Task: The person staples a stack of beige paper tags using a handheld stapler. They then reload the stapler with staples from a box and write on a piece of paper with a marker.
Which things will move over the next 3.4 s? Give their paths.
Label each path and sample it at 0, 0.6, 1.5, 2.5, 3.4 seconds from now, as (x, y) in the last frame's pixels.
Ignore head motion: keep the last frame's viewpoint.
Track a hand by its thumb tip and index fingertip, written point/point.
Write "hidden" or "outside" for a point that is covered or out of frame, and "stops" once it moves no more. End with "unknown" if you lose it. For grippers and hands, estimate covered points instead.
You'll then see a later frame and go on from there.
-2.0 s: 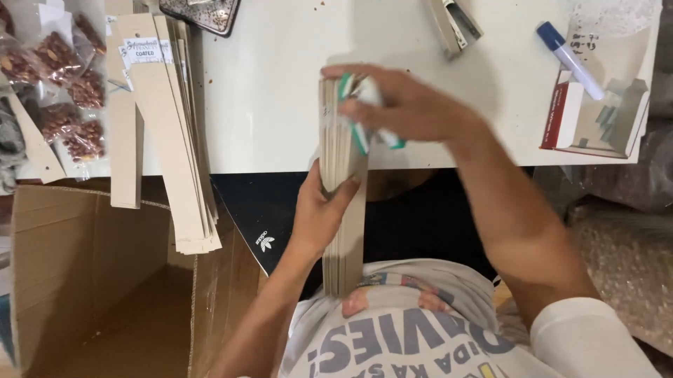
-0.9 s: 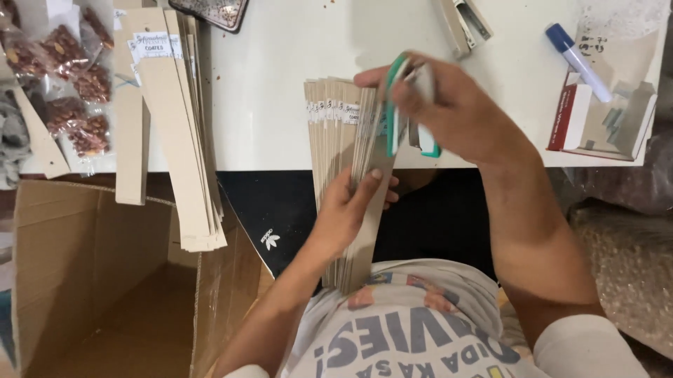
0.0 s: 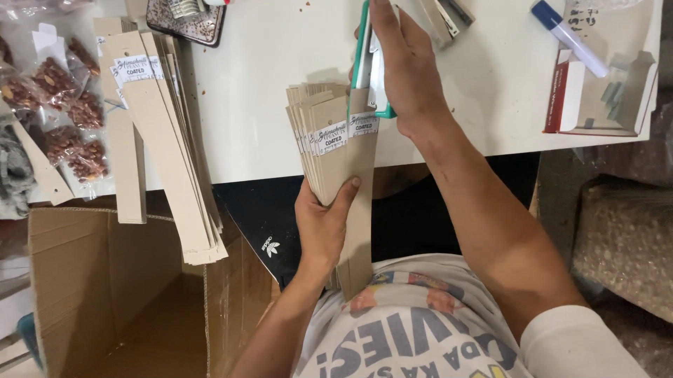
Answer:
green and white stapler: (372, 61) (370, 66) (366, 70) (365, 70) (353, 73)
left hand: (356, 180)/(339, 157) (352, 180)/(339, 159) (349, 183)/(335, 163) (335, 187)/(346, 168) (346, 190)/(335, 172)
right hand: outside/(364, 45) (377, 9)/outside (371, 10)/(336, 29) (373, 12)/(337, 22) (355, 8)/(368, 57)

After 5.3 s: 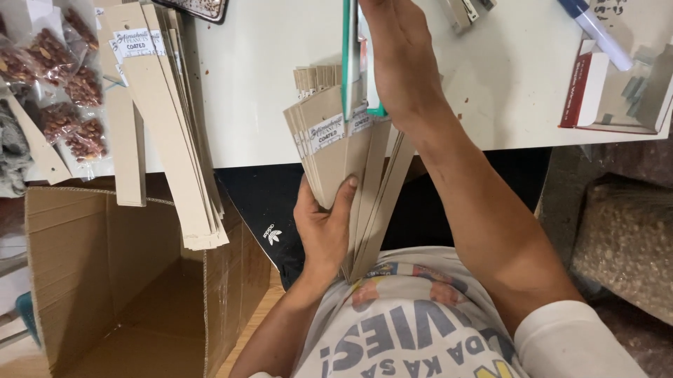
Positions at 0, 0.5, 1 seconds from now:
left hand: (350, 181)/(334, 159) (346, 178)/(329, 155) (334, 182)/(340, 162)
right hand: outside outside/(351, 31) outside

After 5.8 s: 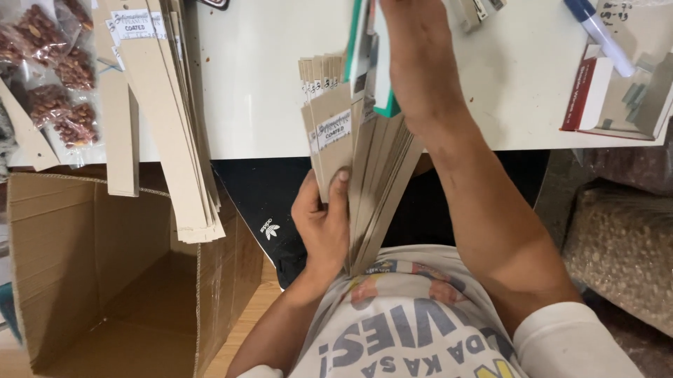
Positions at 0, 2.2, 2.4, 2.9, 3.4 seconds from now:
green and white stapler: (370, 57) (373, 52) (371, 48) (357, 41) (341, 30)
stack of beige paper tags: (357, 163) (359, 160) (349, 156) (344, 161) (333, 172)
left hand: (342, 176)/(345, 161) (344, 176)/(309, 146) (335, 186)/(320, 165) (331, 186)/(327, 161) (330, 192)/(324, 183)
right hand: outside outside/(385, 3) outside/(390, 17) outside outside

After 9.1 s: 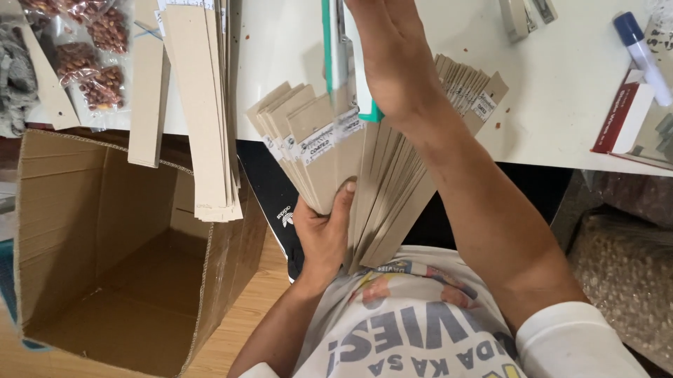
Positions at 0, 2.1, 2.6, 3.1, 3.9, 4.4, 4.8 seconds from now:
green and white stapler: hidden hidden (354, 57) (372, 50) (374, 49) (367, 46) (376, 37)
stack of beige paper tags: (366, 168) (369, 163) (368, 163) (376, 158) (379, 157) stops
left hand: (351, 187)/(342, 172) (357, 180)/(353, 173) (355, 172)/(352, 164) (342, 174)/(363, 167) (352, 169)/(365, 156) (349, 168)/(364, 170) (343, 170)/(372, 164)

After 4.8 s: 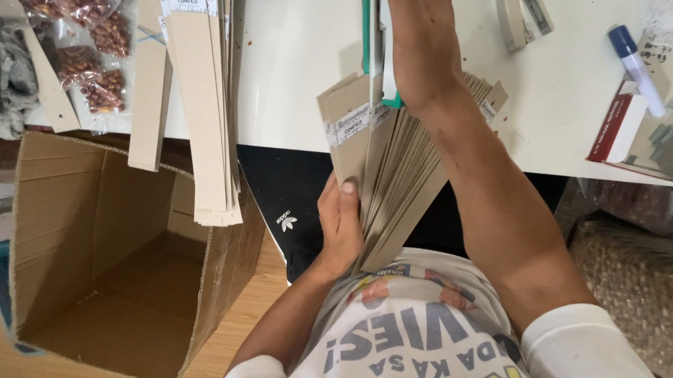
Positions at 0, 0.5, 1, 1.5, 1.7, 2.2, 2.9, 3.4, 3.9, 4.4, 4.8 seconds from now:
green and white stapler: (381, 53) (367, 55) (465, 27) (517, 185) (505, 215) (557, 237) (651, 181) (614, 156) (621, 151) (650, 166) (650, 166)
stack of beige paper tags: (383, 164) (380, 164) (370, 156) (392, 152) (409, 148) (482, 144) stops
left hand: (345, 178)/(373, 172) (358, 175)/(365, 177) (341, 159)/(349, 166) (332, 186)/(294, 162) (415, 218)/(403, 179) (488, 204)/(488, 205) (587, 132)/(566, 148) outside outside outside (644, 118)/(663, 112)
right hand: outside/(373, 7) outside/(423, 2) outside (542, 151)/(515, 158) (511, 180)/(474, 180) (521, 240)/(525, 207) (645, 195)/(623, 193) (577, 196)/(578, 198) (578, 198)/(577, 194) (661, 210)/outside outside

